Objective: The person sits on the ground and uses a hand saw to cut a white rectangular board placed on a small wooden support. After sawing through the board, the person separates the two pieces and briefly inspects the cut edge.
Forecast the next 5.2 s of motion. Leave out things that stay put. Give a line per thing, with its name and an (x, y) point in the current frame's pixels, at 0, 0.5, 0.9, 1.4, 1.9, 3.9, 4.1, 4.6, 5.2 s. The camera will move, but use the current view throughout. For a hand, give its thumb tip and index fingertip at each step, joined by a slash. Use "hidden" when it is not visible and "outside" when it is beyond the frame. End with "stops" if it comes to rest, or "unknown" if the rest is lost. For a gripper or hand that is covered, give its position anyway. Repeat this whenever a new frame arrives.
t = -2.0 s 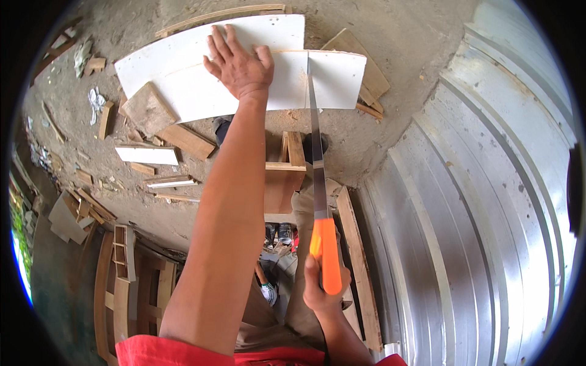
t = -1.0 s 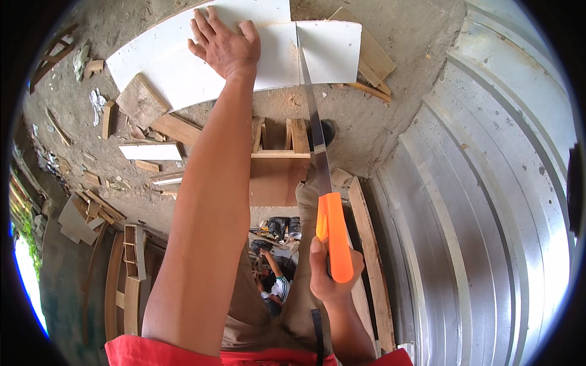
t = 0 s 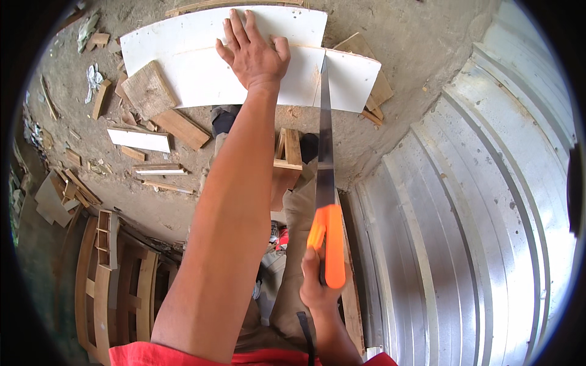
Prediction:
hand saw with orange handle: (325, 183) (321, 178) (325, 114) (337, 94) (336, 83) (337, 77) (318, 152) (327, 83) (337, 84)
left hand: (276, 38)/(249, 11) (273, 38)/(243, 11) (274, 40)/(245, 12) (281, 42)/(256, 14) (278, 42)/(250, 13) (283, 40)/(258, 12) (279, 39)/(255, 10) (277, 37)/(253, 11) (288, 27)/(271, 9)
right hand: (310, 245)/(309, 239) (303, 241)/(302, 240) (302, 167)/(301, 179) (314, 137)/(313, 158) (316, 131)/(316, 148) (316, 118)/(316, 131) (296, 206)/(297, 210) (302, 123)/(301, 127) (312, 119)/(307, 125)

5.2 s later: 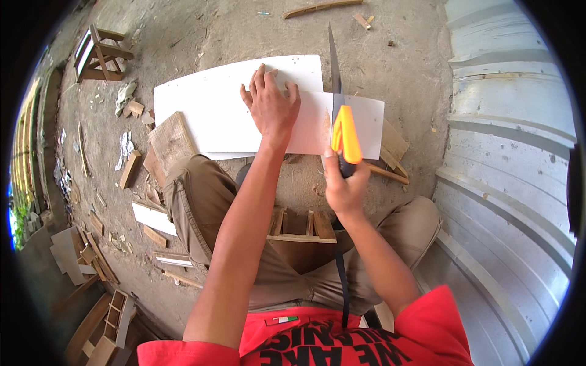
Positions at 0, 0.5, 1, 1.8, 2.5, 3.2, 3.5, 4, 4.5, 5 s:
hand saw with orange handle: (341, 105) (356, 131) (360, 116) (336, 148) (370, 209) (448, 171) (392, 138) (421, 157) (404, 150) (378, 136)
narrow white rectangular board: (295, 124) (295, 124) (296, 137) (283, 141) (266, 156) (319, 169) (311, 168) (282, 131) (285, 127) (300, 140)
left hand: (288, 83)/(271, 71) (294, 90)/(285, 79) (313, 123)/(295, 101) (310, 127)/(273, 114) (306, 168)/(292, 139) (292, 116)/(263, 138) (273, 108)/(274, 144) (237, 112)/(253, 102) (269, 118)/(277, 115) (243, 110)/(228, 99)
right hand: (328, 149)/(326, 162) (342, 151)/(341, 168) (339, 119)/(344, 143) (319, 203)/(320, 200) (391, 222)/(380, 237) (410, 177)/(405, 173) (377, 176)/(377, 154) (393, 178)/(394, 164) (372, 180)/(379, 166) (349, 176)/(357, 164)

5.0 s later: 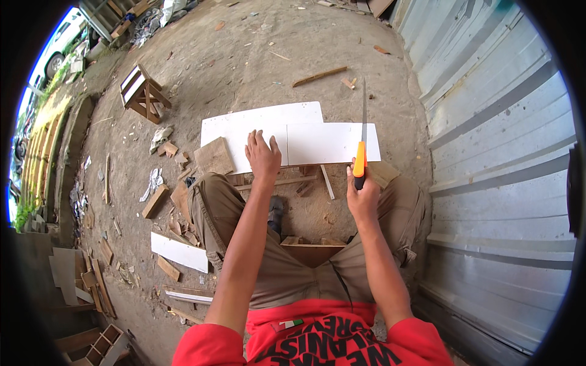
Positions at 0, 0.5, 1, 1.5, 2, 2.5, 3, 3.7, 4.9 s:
hand saw with orange handle: (363, 139) (391, 138) (383, 142) (386, 142) (416, 148) (420, 140) (426, 141) (345, 149) (344, 144)
narrow white rectangular board: (313, 144) (317, 144) (313, 145) (317, 146) (347, 148) (349, 143) stops
left hand: (272, 138)/(261, 131) (286, 144)/(265, 134) (375, 163)/(376, 151) (275, 135)/(255, 128) (311, 138)/(289, 127) (306, 124)/(288, 118) (294, 127)/(276, 121) (294, 134)/(275, 124) (296, 134)/(277, 124)
right hand: (350, 171)/(354, 165) (380, 147)/(384, 150) (376, 147)/(376, 151) (378, 148)/(379, 153) (406, 152)/(407, 156) (407, 146)/(410, 149) (412, 152)/(418, 151) (345, 167)/(352, 179) (343, 157)/(357, 166)

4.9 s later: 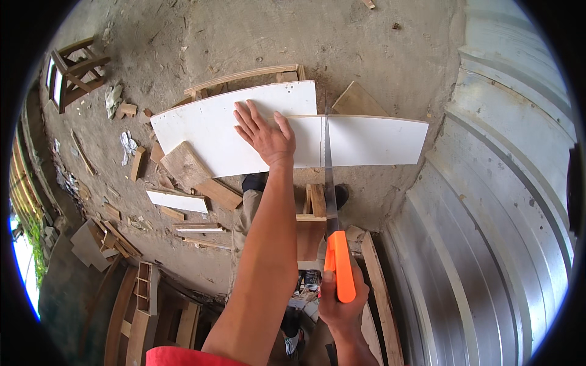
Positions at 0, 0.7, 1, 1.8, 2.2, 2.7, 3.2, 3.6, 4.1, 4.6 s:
hand saw with orange handle: (331, 212) (332, 216) (335, 220) (330, 236) (329, 234) (329, 220) (335, 180) (334, 187) (334, 172) (334, 168)
right hand: (320, 272)/(330, 277) (321, 277)/(331, 281) (325, 279)/(333, 285) (319, 289)/(325, 288) (319, 284)/(325, 287) (320, 267)/(326, 267) (331, 224)/(333, 224) (329, 230)/(330, 222) (331, 215)/(329, 217) (330, 211)/(328, 216)

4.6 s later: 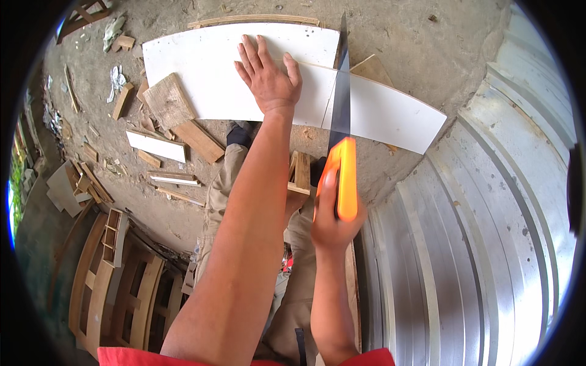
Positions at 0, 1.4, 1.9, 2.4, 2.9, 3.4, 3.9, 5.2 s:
hand saw with orange handle: (341, 128) (341, 119) (341, 103) (343, 88) (347, 90) (326, 155) (315, 190) (317, 175)
right hand: (326, 177)/(321, 183) (320, 162)/(317, 175) (320, 152)/(318, 157) (327, 132)/(322, 140) (334, 128)/(330, 139) (311, 199)/(310, 197) (300, 231)/(298, 233) (301, 217)/(300, 217)

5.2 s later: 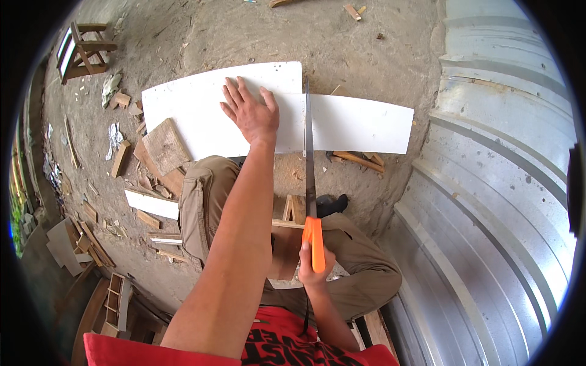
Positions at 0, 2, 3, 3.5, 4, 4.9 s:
hand saw with orange handle: (310, 197) (310, 97) (315, 101) (317, 143) (315, 180) (319, 91)
right hand: (302, 241)/(302, 243) (297, 137)/(295, 145) (294, 144)/(306, 138) (305, 191)/(314, 194) (304, 242)/(313, 241) (311, 126)/(314, 135)

